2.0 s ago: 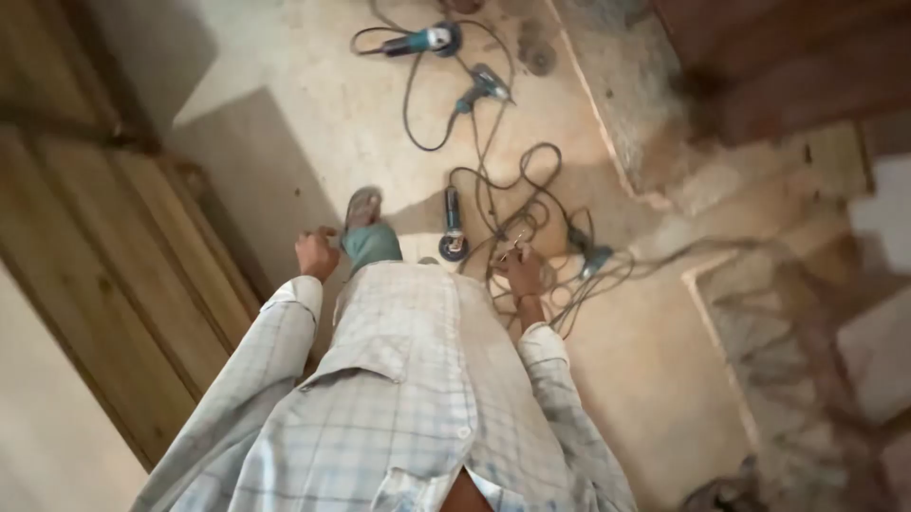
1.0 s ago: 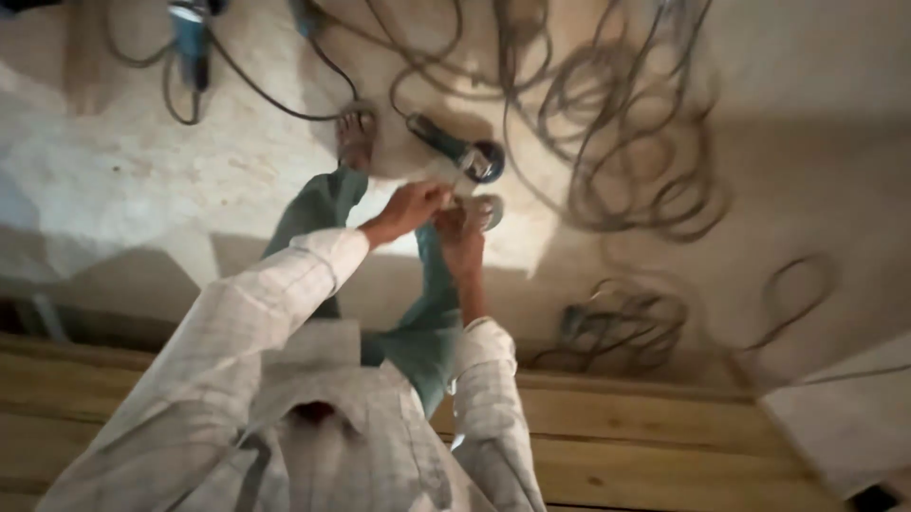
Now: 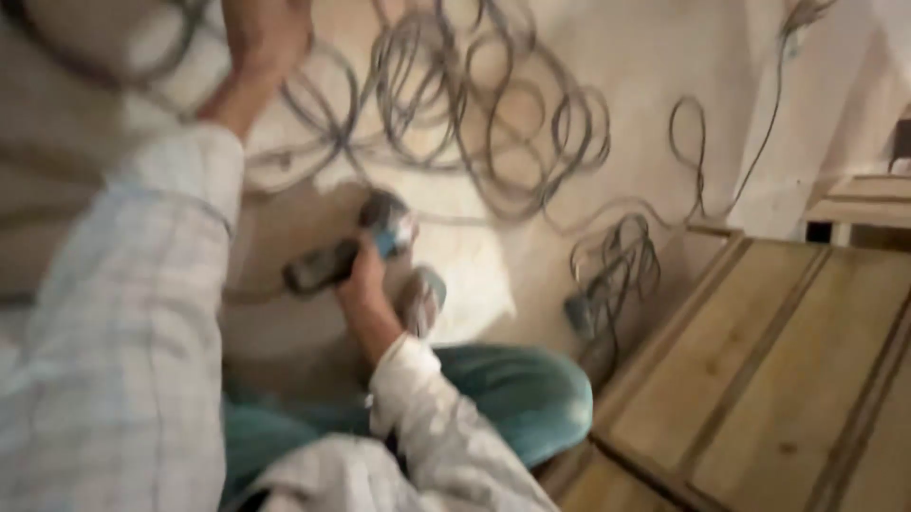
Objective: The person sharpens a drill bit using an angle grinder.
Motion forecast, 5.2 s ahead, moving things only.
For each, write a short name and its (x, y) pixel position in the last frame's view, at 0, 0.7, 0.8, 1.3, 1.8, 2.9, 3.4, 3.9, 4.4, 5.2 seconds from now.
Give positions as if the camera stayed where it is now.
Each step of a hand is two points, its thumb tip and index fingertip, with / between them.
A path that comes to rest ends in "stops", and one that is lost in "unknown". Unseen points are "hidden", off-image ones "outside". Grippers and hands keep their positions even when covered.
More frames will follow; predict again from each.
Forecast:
teal angle grinder with worn red-marked head: (356, 250) (678, 301) (666, 308) (591, 323) (602, 325) (596, 327) (587, 329) (583, 352) (584, 356) (588, 362)
small metal drill bit: hidden hidden hidden (565, 173) (583, 205) (592, 215) (579, 222) (558, 193) (560, 183) (567, 181)
left hand: (291, 18)/(288, 20) (354, 6)/(339, 29) (393, 42)/(385, 58) (534, 192)/(546, 167) (557, 224)/(572, 199) (567, 236)/(576, 209) (558, 240)/(561, 210) (538, 214)/(544, 189) (543, 207)/(547, 185) (551, 206)/(551, 186)
right hand: (357, 247)/(358, 240) (630, 317)/(697, 244) (641, 359)/(699, 274) (584, 310)/(592, 274) (618, 319)/(606, 286) (612, 295)/(599, 274) (601, 302)/(590, 276) (582, 293)/(578, 274) (571, 288)/(574, 269) (565, 287)/(564, 263)

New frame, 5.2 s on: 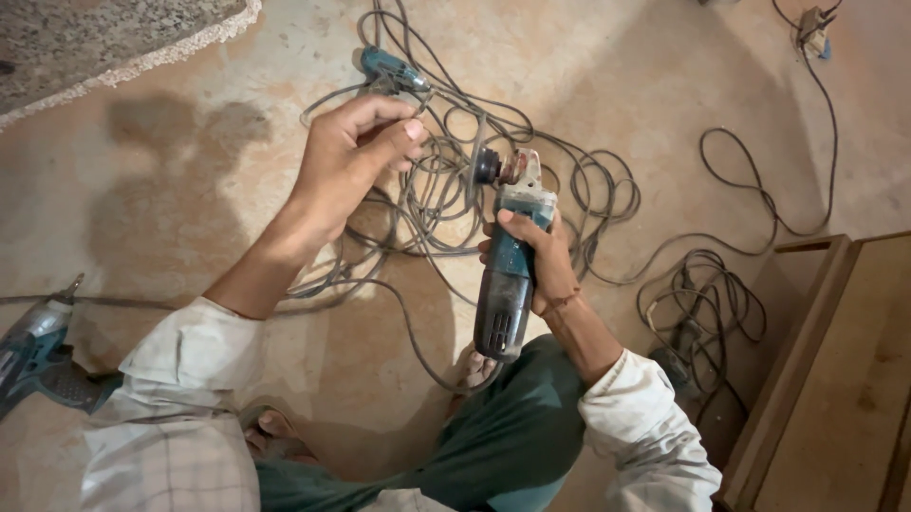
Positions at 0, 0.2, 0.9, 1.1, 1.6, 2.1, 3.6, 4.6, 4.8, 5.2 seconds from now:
teal angle grinder with worn red-marked head: (514, 245) (511, 246) (501, 255) (500, 254) (498, 255) (507, 259) (497, 261) (501, 257) stops
small metal drill bit: (423, 105) (420, 101) (413, 91) (411, 87) (413, 84) (433, 100) (441, 113) (440, 104) stops
left hand: (416, 129)/(420, 120) (414, 124)/(419, 115) (404, 112)/(417, 113) (404, 109)/(417, 112) (402, 106)/(418, 107) (418, 119)/(438, 115) (434, 138)/(438, 122) (434, 129)/(435, 119) (434, 124)/(436, 118) (435, 118)/(439, 113)
right hand: (505, 215)/(509, 205) (501, 215)/(502, 208) (490, 218)/(491, 217) (487, 221)/(489, 217) (487, 221)/(485, 221) (497, 222)/(497, 221) (485, 226)/(485, 225) (490, 219)/(489, 224) stops

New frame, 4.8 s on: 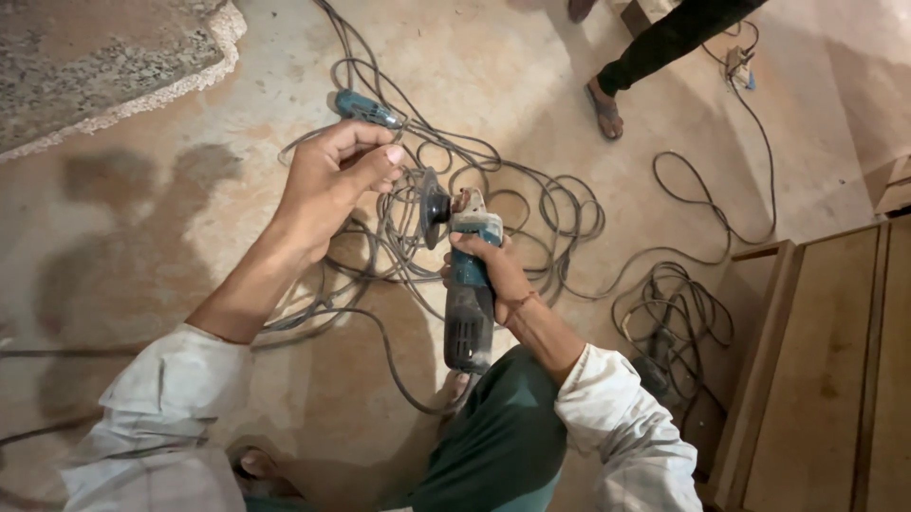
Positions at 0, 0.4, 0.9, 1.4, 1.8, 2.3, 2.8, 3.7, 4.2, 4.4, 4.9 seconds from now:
teal angle grinder with worn red-marked head: (471, 267) (473, 268) (492, 253) (494, 258) (498, 247) (489, 253) stops
small metal drill bit: (400, 132) (399, 130) (390, 134) (397, 146) (397, 152) (399, 165) (401, 172) stops
left hand: (395, 153)/(397, 147) (396, 147)/(400, 142) (383, 151)/(387, 141) (383, 164)/(396, 154) (385, 170)/(385, 154) (386, 182)/(386, 166) (386, 185)/(389, 168) (391, 187)/(395, 169) (387, 185)/(394, 167) stops
right hand: (455, 239)/(456, 240) (459, 237)/(456, 242) (493, 220)/(474, 222) (482, 248)/(499, 210) (489, 231)/(527, 196) (475, 244)/(514, 206) (468, 262)/(509, 215) (463, 269)/(519, 217) stops

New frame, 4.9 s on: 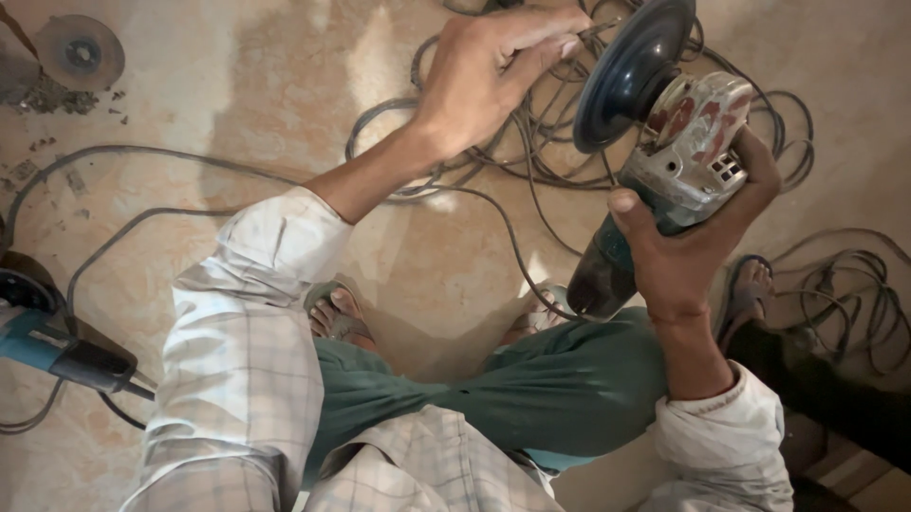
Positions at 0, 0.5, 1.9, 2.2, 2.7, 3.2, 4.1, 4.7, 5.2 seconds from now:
teal angle grinder with worn red-marked head: (665, 188) (659, 192) (662, 202) (660, 197) (659, 198) (689, 186) (671, 193) (671, 185) (682, 196)
small metal drill bit: (599, 27) (596, 27) outside outside outside outside outside outside (605, 13)
left hand: (560, 46)/(581, 14) (566, 44)/(575, 18) outside outside outside outside outside (513, 14)/(521, 4) (574, 34)/(579, 5)
right hand: (622, 196)/(733, 146) (617, 195)/(728, 149) (619, 198)/(737, 145) (614, 195)/(733, 143) (611, 198)/(728, 145) (646, 179)/(757, 138) (633, 179)/(744, 137) (629, 185)/(728, 122) (642, 191)/(749, 141)

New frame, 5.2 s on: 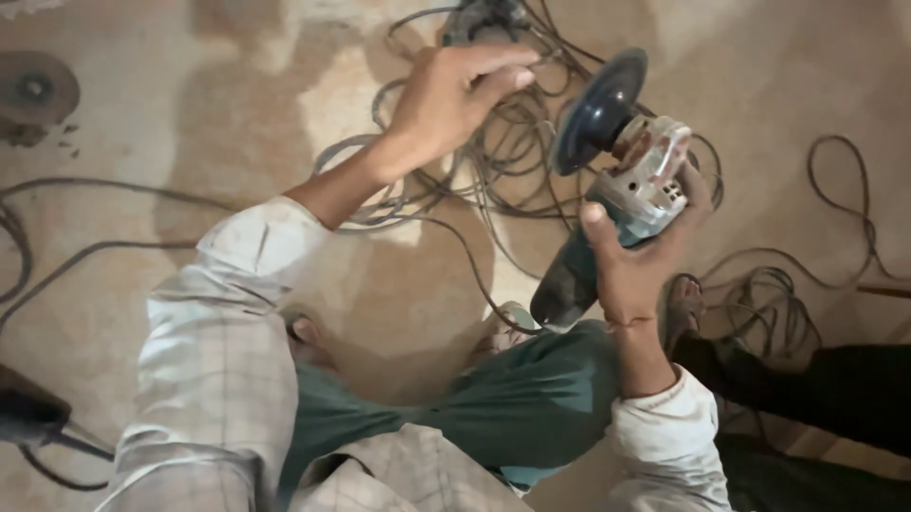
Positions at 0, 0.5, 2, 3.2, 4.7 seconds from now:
small metal drill bit: (549, 60) (563, 76) stops
left hand: (525, 76)/(528, 53) (541, 90)/(550, 66) (536, 86)/(553, 64) (542, 90)/(559, 68) (542, 92)/(558, 68)

